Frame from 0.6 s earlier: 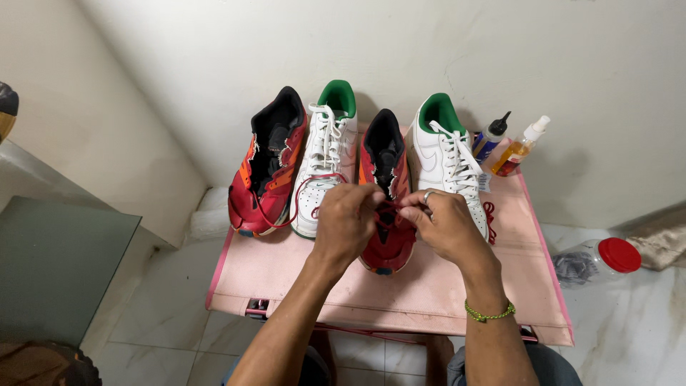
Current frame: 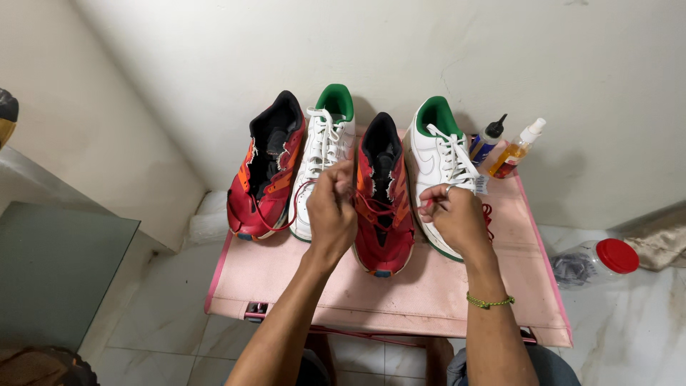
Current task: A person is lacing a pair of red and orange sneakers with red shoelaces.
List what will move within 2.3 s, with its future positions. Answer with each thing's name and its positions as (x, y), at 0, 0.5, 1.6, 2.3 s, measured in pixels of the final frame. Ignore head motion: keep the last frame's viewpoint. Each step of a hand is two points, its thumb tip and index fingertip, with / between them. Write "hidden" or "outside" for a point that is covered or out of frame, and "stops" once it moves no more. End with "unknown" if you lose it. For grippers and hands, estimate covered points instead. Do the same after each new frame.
red shoelace: (381, 211) (394, 215) stops
left hand: (338, 177)/(349, 187) (381, 205)/(387, 196) (384, 208)/(391, 208) (384, 211)/(381, 206)
right hand: (424, 203)/(420, 199) (403, 198)/(408, 195) (396, 207)/(402, 200) (397, 206)/(404, 200)

